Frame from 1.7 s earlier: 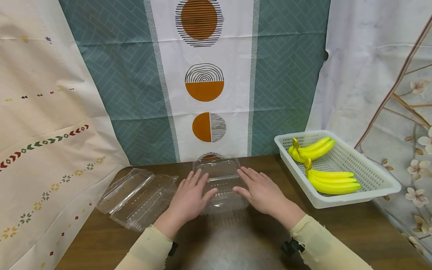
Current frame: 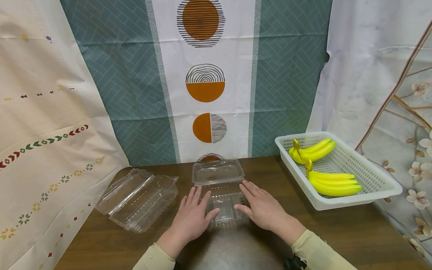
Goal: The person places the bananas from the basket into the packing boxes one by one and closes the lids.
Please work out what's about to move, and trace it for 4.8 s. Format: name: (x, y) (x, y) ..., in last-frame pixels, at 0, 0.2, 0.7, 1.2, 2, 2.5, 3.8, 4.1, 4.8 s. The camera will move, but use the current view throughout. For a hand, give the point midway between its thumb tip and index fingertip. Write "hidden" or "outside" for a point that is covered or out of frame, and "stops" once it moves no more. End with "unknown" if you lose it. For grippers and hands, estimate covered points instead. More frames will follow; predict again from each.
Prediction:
clear plastic clamshell box: (221, 192) (221, 193) (222, 193) (227, 192) (236, 190) (242, 188) (253, 185) stops

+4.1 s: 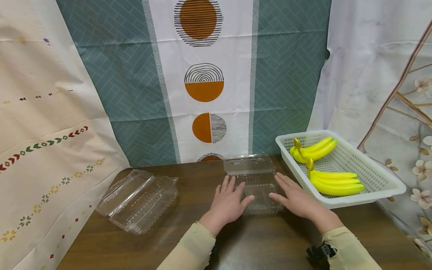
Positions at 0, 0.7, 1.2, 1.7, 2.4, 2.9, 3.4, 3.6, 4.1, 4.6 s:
right hand: (270, 187) (270, 187) (270, 186) (270, 184) (265, 184) (257, 185) (247, 186) (242, 187) (227, 191) (216, 193)

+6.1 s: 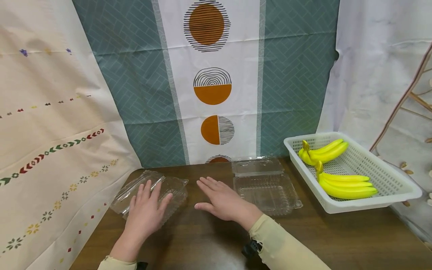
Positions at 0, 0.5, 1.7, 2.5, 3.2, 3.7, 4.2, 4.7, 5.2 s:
clear plastic clamshell box: (149, 199) (149, 199) (150, 201) (152, 203) (154, 203) (159, 202) (167, 200) (173, 199) (179, 198)
left hand: (163, 189) (157, 193) (154, 203) (149, 205) unknown

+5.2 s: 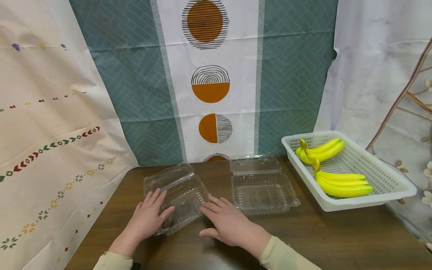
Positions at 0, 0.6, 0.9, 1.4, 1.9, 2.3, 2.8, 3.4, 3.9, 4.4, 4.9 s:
clear plastic clamshell box: (177, 197) (184, 196) (188, 195) (195, 193) (200, 192) (201, 191) (203, 190) (204, 190) (207, 188) stops
left hand: (168, 200) (174, 197) (179, 196) (184, 192) (189, 190) unknown

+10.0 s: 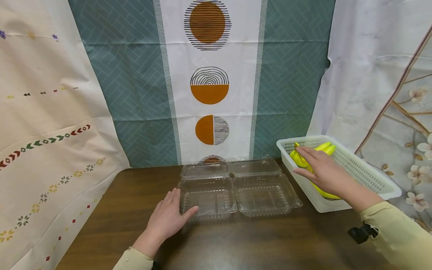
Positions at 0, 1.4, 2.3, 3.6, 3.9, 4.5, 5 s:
right hand: (294, 161) (334, 160) (337, 176) (332, 185) (330, 186) stops

